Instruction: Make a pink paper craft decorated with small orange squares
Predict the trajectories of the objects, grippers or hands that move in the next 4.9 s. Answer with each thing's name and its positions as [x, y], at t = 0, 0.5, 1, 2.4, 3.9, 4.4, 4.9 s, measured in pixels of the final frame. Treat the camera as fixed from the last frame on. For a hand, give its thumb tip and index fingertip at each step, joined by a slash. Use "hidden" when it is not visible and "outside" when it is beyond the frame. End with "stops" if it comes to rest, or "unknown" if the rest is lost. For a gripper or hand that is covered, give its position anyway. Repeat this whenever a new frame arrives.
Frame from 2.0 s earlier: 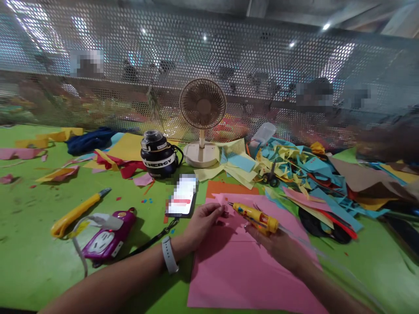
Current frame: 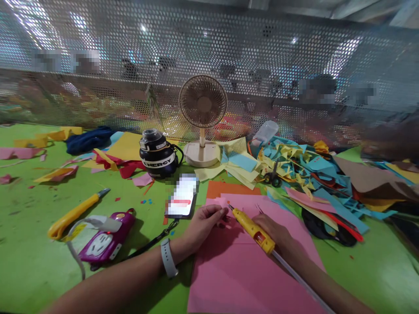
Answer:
yellow hot glue gun: [254, 230] [263, 223] [283, 212] [322, 246] stops
pink paper craft: [221, 205] [222, 205] [224, 206] [241, 210] [217, 174] stops
metal tweezers: [261, 210] [261, 210] [261, 210] [261, 210] [261, 210] [260, 225] [250, 206]
left hand: [230, 210]/[229, 218] [231, 210]/[229, 218] [231, 211]/[227, 217] [234, 217]/[238, 226] [208, 184]/[207, 187] stops
right hand: [258, 235]/[248, 230] [253, 228]/[249, 223] [270, 218]/[269, 217] [186, 207]/[184, 192] [269, 224]/[261, 214] [263, 220]/[257, 223] [253, 205]/[248, 208]

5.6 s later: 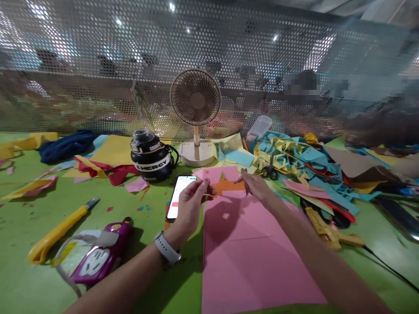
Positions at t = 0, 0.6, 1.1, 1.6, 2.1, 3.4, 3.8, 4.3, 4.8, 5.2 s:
metal tweezers: [246, 188] [240, 189] [235, 189] [233, 187] [235, 192] [230, 190] stops
right hand: [241, 169]/[235, 185] [235, 180]/[238, 183] [232, 180]/[235, 185] [233, 177]/[235, 186] [229, 183]/[239, 188] [231, 188]/[230, 187] [227, 190]/[226, 192] [227, 188]/[225, 195] [229, 188]/[227, 192] [228, 189]/[223, 193]

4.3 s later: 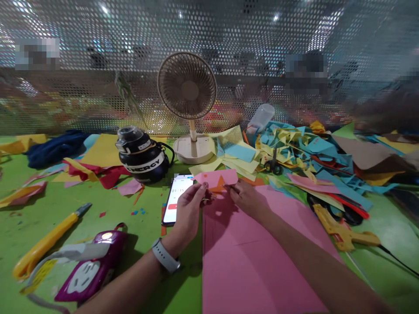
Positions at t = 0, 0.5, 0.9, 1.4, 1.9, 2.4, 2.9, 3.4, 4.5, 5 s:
pink paper craft: [216, 178] [215, 178] [216, 179] [216, 178] [216, 178] [216, 178] [208, 174] [211, 186] stops
metal tweezers: [230, 186] [230, 185] [230, 187] [230, 187] [230, 186] [230, 187] [231, 189] [234, 191] stops
left hand: [209, 186]/[208, 188] [209, 185]/[207, 187] [209, 186]/[206, 187] [209, 186]/[207, 189] [209, 186]/[206, 188] [210, 186]/[206, 188] [205, 182]/[202, 185] [217, 192]/[217, 194] [220, 193]/[220, 194] [220, 194]/[220, 195]
right hand: [227, 187]/[225, 193] [229, 186]/[227, 190] [228, 188]/[223, 192] [229, 187]/[225, 191] [227, 189]/[223, 191] [228, 189]/[225, 196] [228, 190]/[220, 187] [230, 190]/[217, 183] stops

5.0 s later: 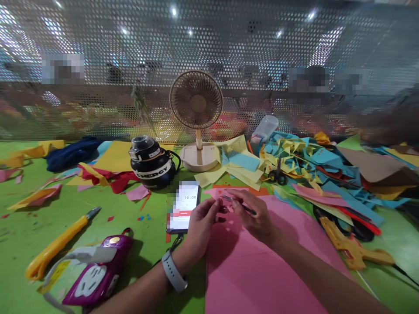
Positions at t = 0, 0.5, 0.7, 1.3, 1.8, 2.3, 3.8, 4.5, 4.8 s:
metal tweezers: [239, 203] [243, 194] [242, 194] [239, 194] [239, 196] [239, 197] [244, 191] stops
left hand: [225, 202]/[224, 204] [230, 207]/[228, 208] [230, 206]/[228, 207] [228, 205]/[226, 207] [230, 207]/[228, 209] [231, 208]/[228, 209] [224, 202]/[222, 203] stops
right hand: [235, 200]/[225, 191] [231, 194]/[227, 189] [232, 195]/[227, 188] [230, 196]/[225, 189] [228, 201]/[224, 189] [229, 200]/[224, 189] [234, 188]/[234, 198] [232, 189]/[232, 200] [233, 189]/[234, 190]

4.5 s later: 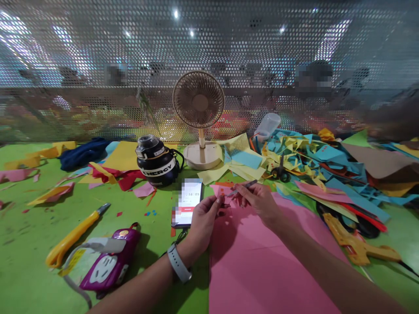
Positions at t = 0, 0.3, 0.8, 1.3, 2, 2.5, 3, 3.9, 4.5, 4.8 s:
metal tweezers: [244, 187] [243, 186] [241, 189] [241, 188] [241, 188] [241, 188] [244, 187] [244, 200] [251, 188] [246, 191]
right hand: [234, 185]/[234, 195] [235, 184]/[236, 187] [236, 184]/[236, 185] [237, 183]/[238, 183] [236, 183]/[238, 184] [237, 184]/[237, 184] [238, 185]/[236, 181] [235, 195]/[225, 194] [237, 184]/[233, 190] [231, 189]/[234, 194]

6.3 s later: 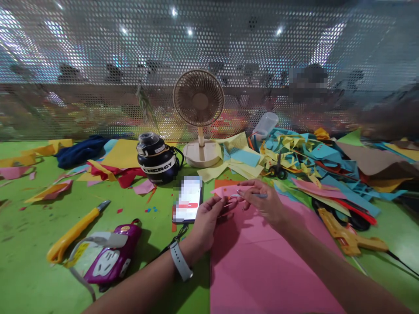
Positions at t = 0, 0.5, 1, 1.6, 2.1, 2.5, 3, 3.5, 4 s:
yellow hot glue gun: [343, 235] [343, 235] [343, 235] [358, 235] [259, 202] [256, 201] [255, 201] [255, 204] [254, 205]
pink paper craft: [227, 194] [229, 193] [237, 194] [236, 194] [226, 192] stops
metal tweezers: [251, 195] [260, 196] [369, 225] [388, 224] [269, 237] stops
right hand: [239, 192]/[240, 187] [251, 190]/[245, 192] [379, 252]/[346, 219] [371, 240]/[365, 215] [261, 216]/[260, 221] [257, 214]/[259, 223] stops

